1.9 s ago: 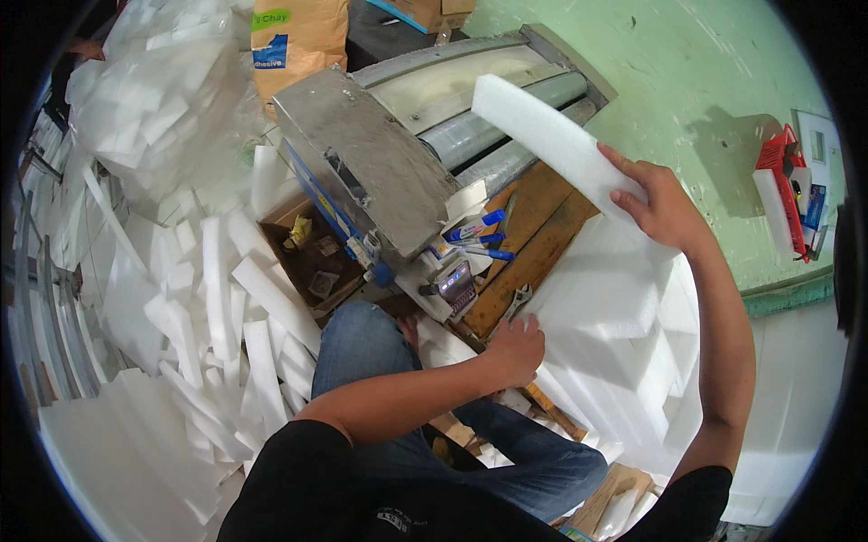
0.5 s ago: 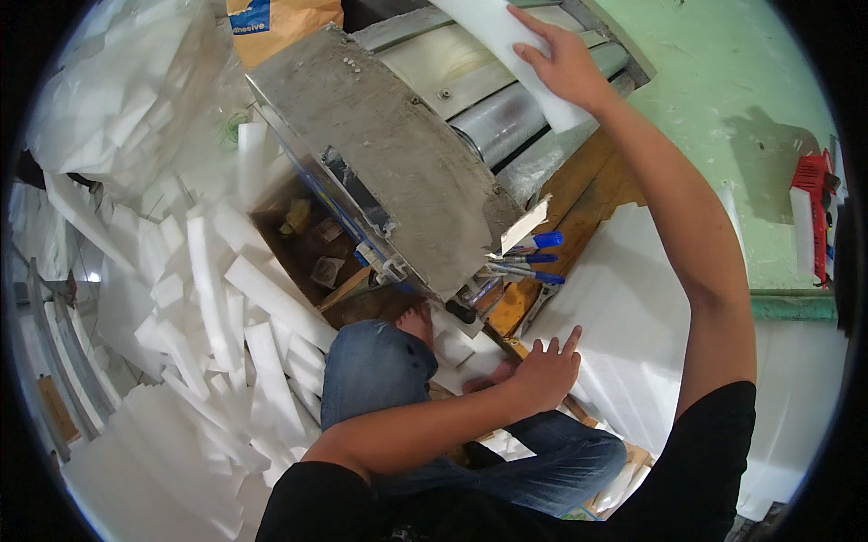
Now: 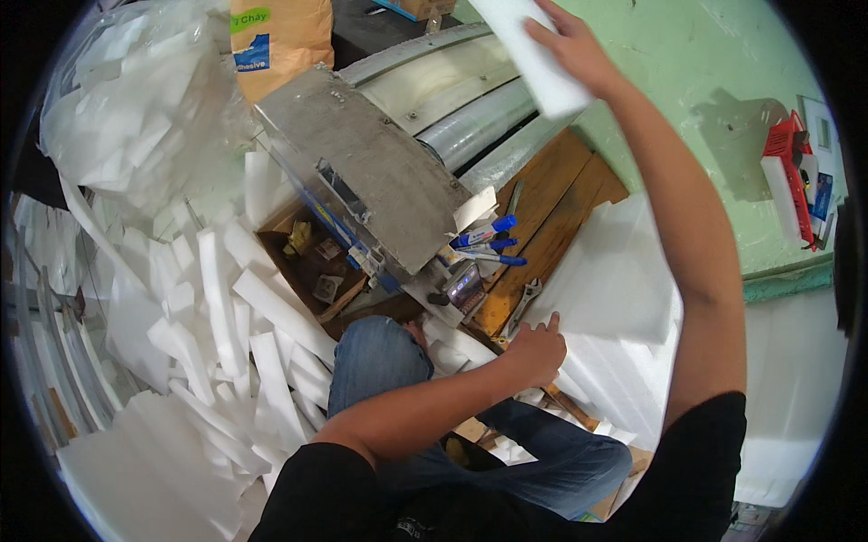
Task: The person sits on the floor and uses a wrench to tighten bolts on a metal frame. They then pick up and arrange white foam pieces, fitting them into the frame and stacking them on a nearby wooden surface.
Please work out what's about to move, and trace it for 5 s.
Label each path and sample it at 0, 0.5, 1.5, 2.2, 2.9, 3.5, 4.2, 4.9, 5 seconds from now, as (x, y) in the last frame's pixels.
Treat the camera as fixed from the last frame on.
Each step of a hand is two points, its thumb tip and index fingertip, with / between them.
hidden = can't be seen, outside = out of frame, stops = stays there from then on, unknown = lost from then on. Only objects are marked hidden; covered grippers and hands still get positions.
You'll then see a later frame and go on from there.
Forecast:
long white foam strip: (522, 34) (575, 133) (580, 45) (591, 125) (489, 85) (478, 55) (501, 42) (573, 21) (593, 27)
left hand: (547, 376)/(546, 340) (551, 388)/(555, 356) (549, 388)/(556, 356) (549, 393)/(558, 358) (550, 391)/(557, 360) (546, 392)/(552, 362) (543, 391)/(553, 355) (549, 393)/(540, 367) (563, 380)/(551, 356)
right hand: (525, 23)/outside (631, 178)/(608, 132) (565, 106)/(576, 87) (659, 156)/(655, 129) (518, 105)/(527, 84) (503, 13)/(524, 15) (510, 37)/(532, 32) (517, 27)/(524, 35) (564, 25)/(552, 32)

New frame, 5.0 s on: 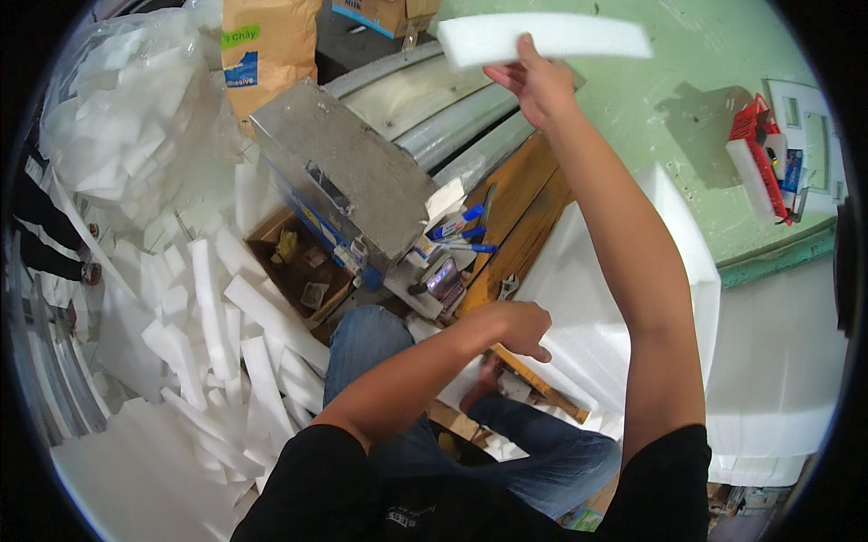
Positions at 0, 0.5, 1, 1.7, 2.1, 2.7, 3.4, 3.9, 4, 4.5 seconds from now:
long white foam strip: (547, 35) (600, 182) (645, 175) (525, 29) (519, 40) (526, 44) (768, 313) (658, 370) (652, 362) (646, 338)
left hand: (542, 361)/(529, 341) (529, 128)/(572, 144) (524, 139)/(539, 138) (538, 231)/(549, 229) (537, 238)/(549, 245) (556, 267)/(556, 264) (598, 313)/(609, 247) (607, 291)/(626, 262) (610, 287)/(629, 262) (607, 267)/(626, 244)
right hand: (519, 36)/(511, 43) (628, 211)/(606, 190) (603, 169)/(602, 161) (475, 72)/(500, 63) (481, 86)/(501, 77) (468, 69)/(484, 63) (753, 353)/(746, 327) (676, 433)/(691, 404) (676, 424)/(689, 395) (676, 403)/(684, 372)

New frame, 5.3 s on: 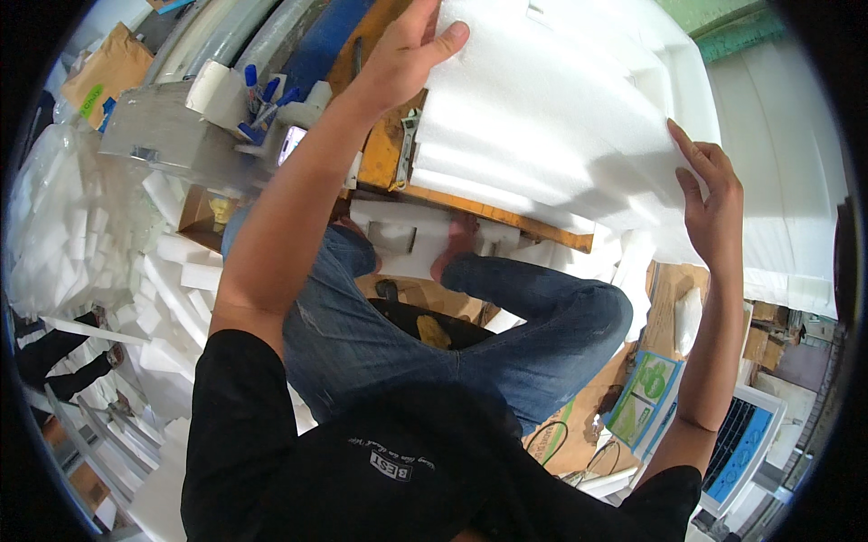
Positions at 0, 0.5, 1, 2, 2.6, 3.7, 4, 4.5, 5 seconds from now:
long white foam strip: (570, 92) (575, 103) (567, 93) (669, 177) (655, 174) (586, 95) (600, 117) (597, 136) (570, 133)
left hand: (467, 22)/outside (515, 26)/outside (473, 20)/outside (669, 164)/(700, 185) (647, 148)/(677, 162) (670, 174)/(704, 178) (566, 68)/(600, 24) (566, 84)/(575, 40) (554, 82)/(561, 40)
right hand: (687, 173)/(670, 125) (679, 167)/(663, 127) (669, 158)/(650, 122) (706, 178)/(706, 166) (708, 181)/(706, 169) (709, 184)/(704, 174) (682, 173)/(692, 136) (676, 171)/(689, 150) (650, 156)/(664, 112)

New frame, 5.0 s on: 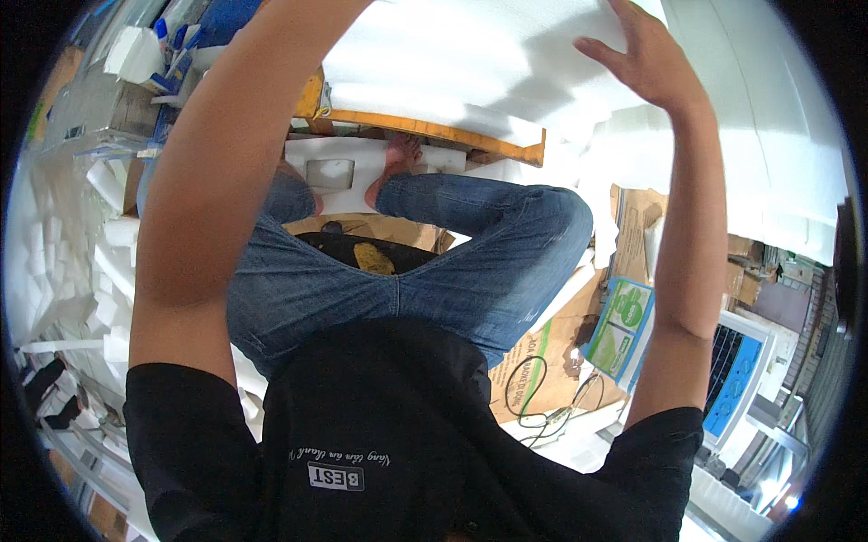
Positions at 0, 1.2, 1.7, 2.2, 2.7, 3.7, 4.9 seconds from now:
long white foam strip: (495, 16) outside outside outside outside outside (532, 14)
right hand: (595, 38)/outside (543, 5)/outside (541, 6)/outside outside outside outside outside

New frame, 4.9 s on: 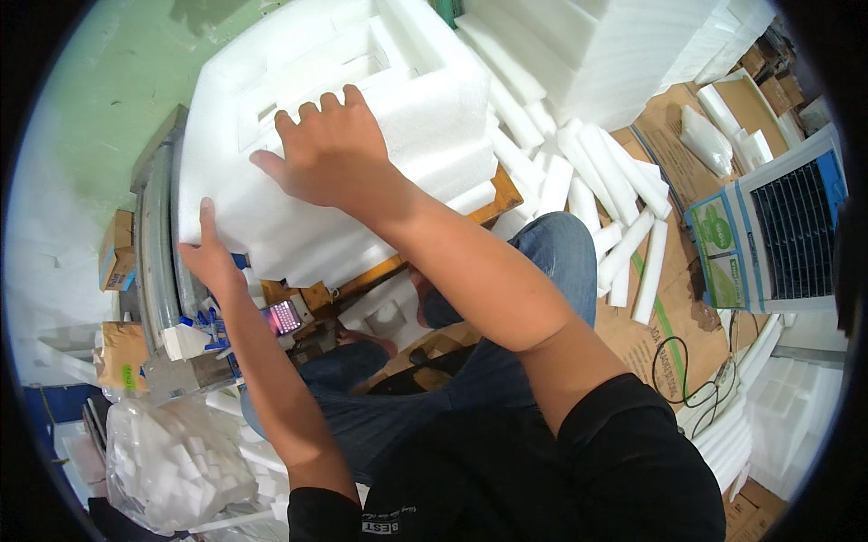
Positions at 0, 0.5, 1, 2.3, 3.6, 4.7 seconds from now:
long white foam strip: (353, 142) (344, 125) (338, 138) (310, 164) (306, 175) (311, 153)
left hand: (207, 202)/(195, 216) (203, 201)/(190, 226) (199, 209)/(197, 226) (175, 250)/(200, 206) (205, 212)/(194, 208) (214, 215)/(190, 213)
right hand: (266, 164)/(287, 124) (388, 117)/(479, 70) (388, 122)/(468, 72) (521, 67)/(553, 59) (459, 62)/(497, 48) (456, 67)/(493, 53)

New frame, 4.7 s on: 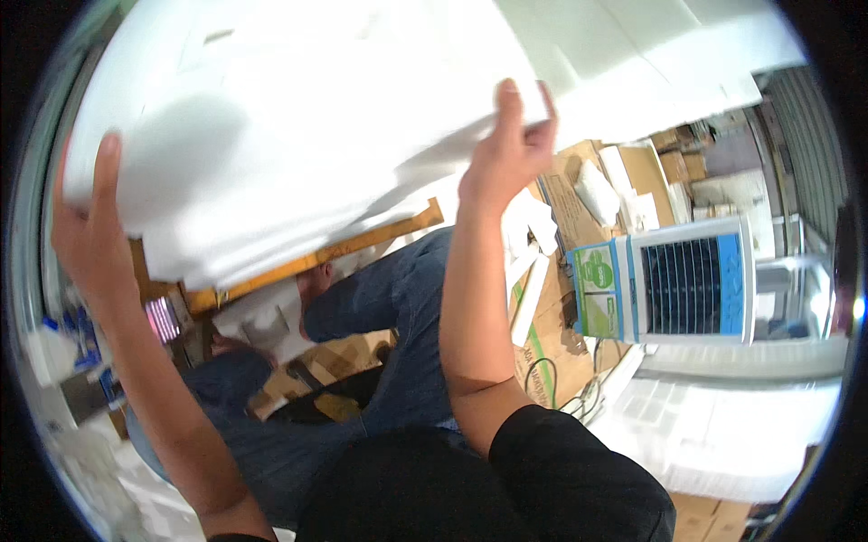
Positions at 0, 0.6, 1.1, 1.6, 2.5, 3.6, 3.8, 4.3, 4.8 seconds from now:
long white foam strip: (298, 102) (361, 95) (325, 118) (344, 103) (306, 117) (334, 91) (335, 87) (333, 91) (295, 97)
left hand: (111, 155)/(79, 144) (96, 141)/(83, 131) (81, 151)/(82, 157) (103, 142)/(84, 130) (127, 134)/(92, 129) (152, 113)/(104, 111) stops
right hand: (507, 85)/(529, 86) (498, 84)/(522, 86) (503, 76)/(535, 79) (502, 84)/(524, 87) (512, 91)/(527, 91) (528, 84)/(521, 92) (527, 84)/(520, 96) (529, 86)/(521, 96) (512, 118)/(553, 112)

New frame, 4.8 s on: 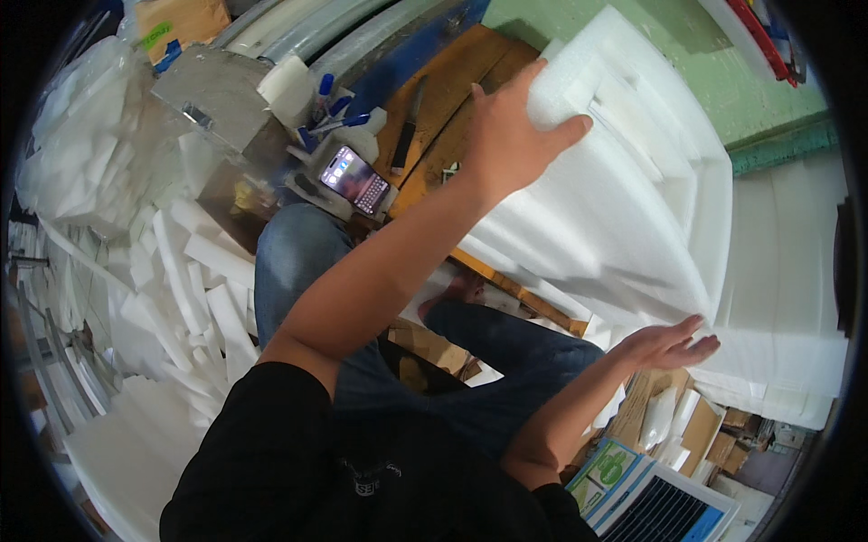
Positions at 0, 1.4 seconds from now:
long white foam strip: (637, 210) (613, 236)
left hand: (589, 130)/(540, 67) (415, 245)/(412, 226)
right hand: (694, 316)/(710, 329) (355, 223)/(366, 175)

